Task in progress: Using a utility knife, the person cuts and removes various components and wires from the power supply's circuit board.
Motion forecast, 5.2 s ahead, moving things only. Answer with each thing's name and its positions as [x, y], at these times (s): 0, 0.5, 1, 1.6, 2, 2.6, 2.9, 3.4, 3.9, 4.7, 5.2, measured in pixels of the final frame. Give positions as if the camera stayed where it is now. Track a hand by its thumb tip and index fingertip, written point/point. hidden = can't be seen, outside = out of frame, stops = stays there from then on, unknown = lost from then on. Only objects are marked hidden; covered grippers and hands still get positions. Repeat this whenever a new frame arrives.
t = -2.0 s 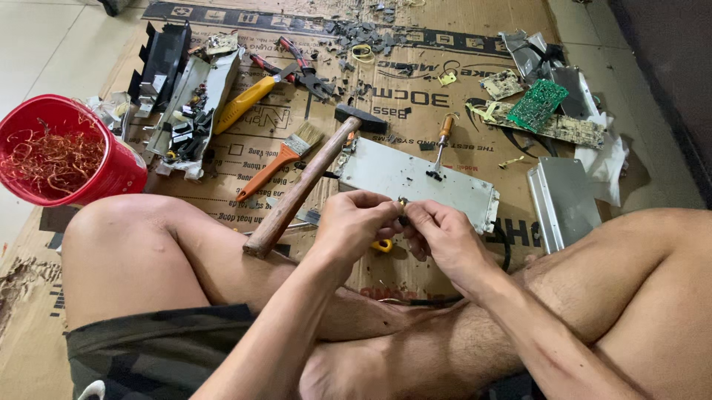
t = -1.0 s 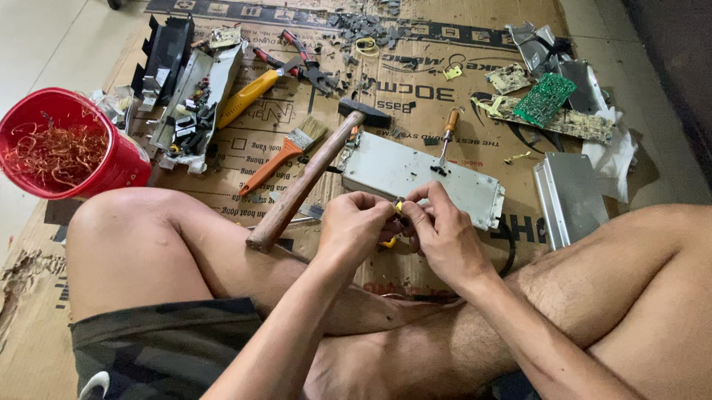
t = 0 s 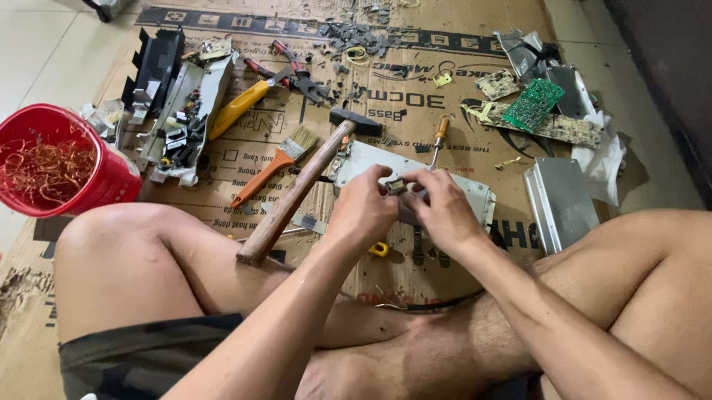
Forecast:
small yellow-taped transformer: [396, 186] [403, 180] [415, 189] [415, 192] [413, 192] [412, 194] [413, 194] [410, 193] hidden hidden hidden
orange-handled screwdriver: [441, 138] [441, 134] [511, 139] [488, 166] [468, 152] [451, 151] [442, 146] [443, 140] [443, 145] [450, 144] [441, 151]
wooden-handled hammer: [305, 181] [305, 181] [305, 181] [305, 181] [305, 181] [305, 181] [304, 180] [343, 146] [441, 121] [456, 118] [449, 109]
left hand: [403, 198]/[391, 173] [418, 181]/[393, 178] [426, 202]/[408, 187] [408, 203]/[409, 189] [408, 203]/[408, 191] [406, 203]/[406, 189] [331, 188]/[327, 167] [347, 184]/[344, 180] [413, 208]/[375, 231] [417, 240]/[368, 266] [424, 207]/[377, 231]
right hand: [406, 193]/[406, 178] [423, 161]/[442, 166] [462, 155]/[450, 161] [432, 187]/[427, 190] [434, 175]/[440, 172] [424, 179]/[428, 177] [422, 177]/[429, 173] [416, 179]/[426, 184] [418, 176]/[429, 188] [424, 180]/[433, 200] [422, 180]/[441, 201]

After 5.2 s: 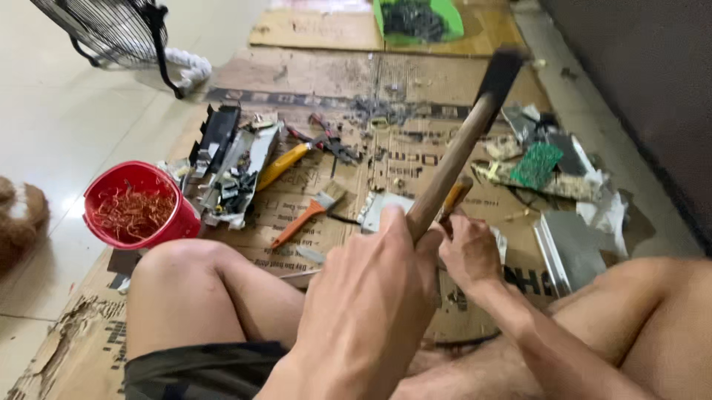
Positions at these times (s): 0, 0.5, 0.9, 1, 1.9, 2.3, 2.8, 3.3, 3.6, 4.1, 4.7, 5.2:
small yellow-taped transformer: hidden hidden hidden hidden [431, 228] [433, 236] [422, 247] [424, 259] [419, 249] [409, 250] [403, 264] [407, 263]
orange-handled screwdriver: [452, 200] [452, 200] [453, 200] [452, 198] [481, 197] [469, 198] stops
wooden-handled hammer: [451, 167] [447, 198] [444, 163] [439, 131] [348, 220] stops
left hand: [437, 234]/[402, 254] [422, 273]/[394, 294] [421, 240]/[386, 257] [421, 212]/[388, 234] [420, 219]/[409, 212] [431, 236]/[427, 239] [410, 249]/[419, 249] [413, 264]/[419, 273] [385, 211]/[380, 189] [412, 247]/[404, 247] [403, 261]/[398, 259] [400, 266]/[398, 256]
right hand: [436, 225]/[454, 244] [434, 223]/[441, 239] [432, 222]/[439, 238] [433, 224]/[441, 242] [473, 231]/[483, 234] [430, 249]/[430, 232] [415, 258]/[424, 249] [407, 282]/[418, 266] [407, 263]/[415, 250] [403, 259]/[404, 243] [408, 262]/[404, 257] [416, 253]/[414, 254]

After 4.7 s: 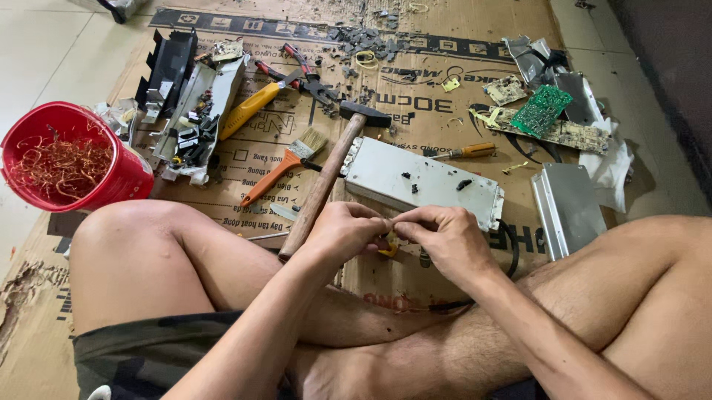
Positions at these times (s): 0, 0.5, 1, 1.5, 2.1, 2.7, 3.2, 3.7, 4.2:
small yellow-taped transformer: [390, 228] [395, 226] [396, 219] [398, 215] [387, 210] [421, 176] [433, 186] [413, 194] [408, 210]
left hand: [391, 224]/[385, 220] [387, 229]/[385, 216] [390, 219]/[395, 204] [393, 218]/[398, 198] [377, 211]/[377, 204] [389, 207]/[383, 201] [414, 216]/[413, 217] [413, 210]/[406, 194] [424, 216]/[410, 208]
right hand: [397, 225]/[392, 219] [405, 215]/[403, 214] [416, 205]/[406, 208] [422, 203]/[414, 207] [398, 221]/[395, 205] [407, 186]/[416, 175] [426, 197]/[431, 180] [415, 191]/[414, 192] [408, 202]/[406, 227]

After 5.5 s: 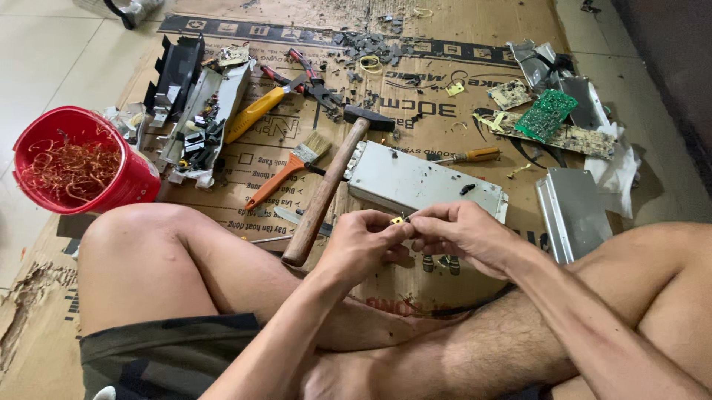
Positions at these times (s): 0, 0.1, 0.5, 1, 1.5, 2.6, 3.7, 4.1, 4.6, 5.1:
small yellow-taped transformer: [398, 222] [398, 224] [398, 221] [400, 213] [375, 221] hidden [402, 221] [409, 221] [416, 213] [424, 220]
small black fragment: hidden hidden [426, 220] [443, 196] [416, 204] hidden hidden hidden hidden hidden
left hand: [418, 229]/[404, 228] [416, 234]/[402, 231] [412, 221]/[410, 230] [403, 220]/[404, 205] [407, 219]/[401, 217] [282, 219]/[279, 220] [410, 235]/[407, 212] [419, 230]/[418, 218] [424, 225]/[407, 212] [351, 229]/[337, 212]
right hand: [411, 225]/[406, 228] [413, 230]/[406, 231] [431, 210]/[418, 214] [448, 189]/[437, 191] [424, 199]/[412, 194] [284, 170]/[285, 174] [409, 222]/[402, 213] [418, 220]/[413, 227] [429, 213]/[408, 210] [432, 211]/[420, 215]

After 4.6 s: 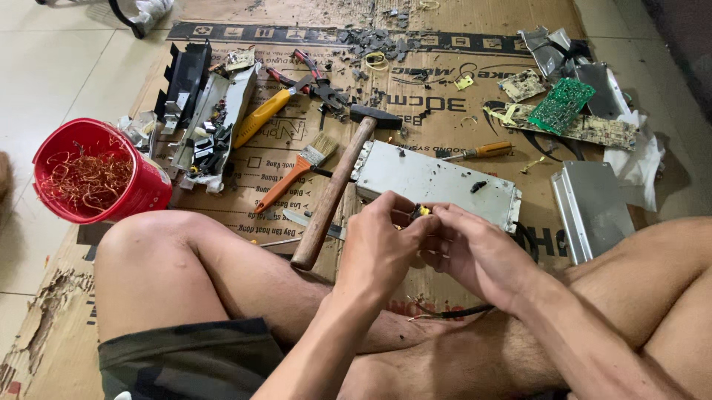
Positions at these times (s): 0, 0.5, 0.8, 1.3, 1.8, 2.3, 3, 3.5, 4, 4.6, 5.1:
small yellow-taped transformer: [422, 212] [431, 218] [439, 217] [448, 215] [476, 223] [466, 244] [438, 243] [438, 245] [445, 240] [449, 249] [445, 250]
yellow-handled knife: [337, 231] [337, 231] [337, 231] [337, 231] [384, 291] [413, 272] [441, 289] [432, 303] [441, 298] [439, 314] [443, 298]
left hand: [429, 224]/[412, 211] [357, 229]/[343, 212] [362, 240]/[347, 236] [324, 237]/[313, 230] [372, 255]/[362, 240] [399, 277]/[410, 263] [426, 268]/[425, 238] [431, 272]/[433, 238] [434, 267]/[440, 238] [439, 276]/[440, 239] [438, 278]/[436, 244]
right hand: [435, 211]/[414, 208] [439, 209]/[427, 213] [445, 204]/[432, 212] [454, 208]/[436, 211] [489, 214]/[464, 214] [482, 227]/[446, 228] [450, 248]/[438, 237] [450, 241]/[435, 240] [451, 242]/[440, 240] [463, 242]/[444, 249] [460, 243]/[445, 252]

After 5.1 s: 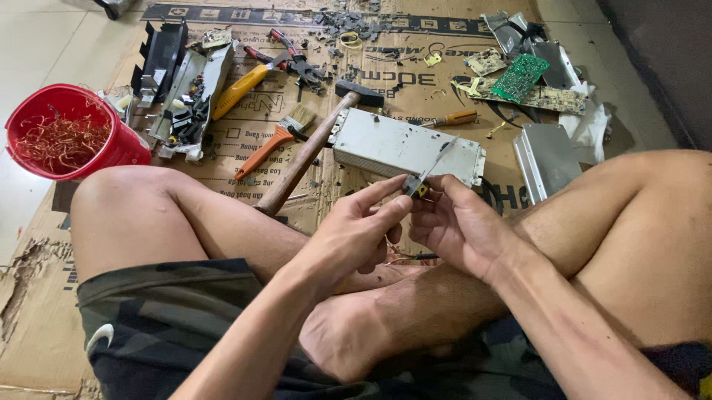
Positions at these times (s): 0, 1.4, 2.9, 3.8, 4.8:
small yellow-taped transformer: [415, 188] [404, 186] [406, 184] [405, 183] [399, 189]
yellow-handled knife: [407, 196] [402, 194] [403, 194] [400, 194] [392, 199]
left hand: [407, 199]/[406, 178] [401, 198]/[399, 180] [405, 198]/[403, 175] [399, 197]/[400, 171] [387, 203]/[393, 181]
right hand: [428, 180]/[415, 189] [414, 182]/[403, 188] [420, 185]/[405, 181] [415, 187]/[404, 185] [405, 194]/[398, 186]

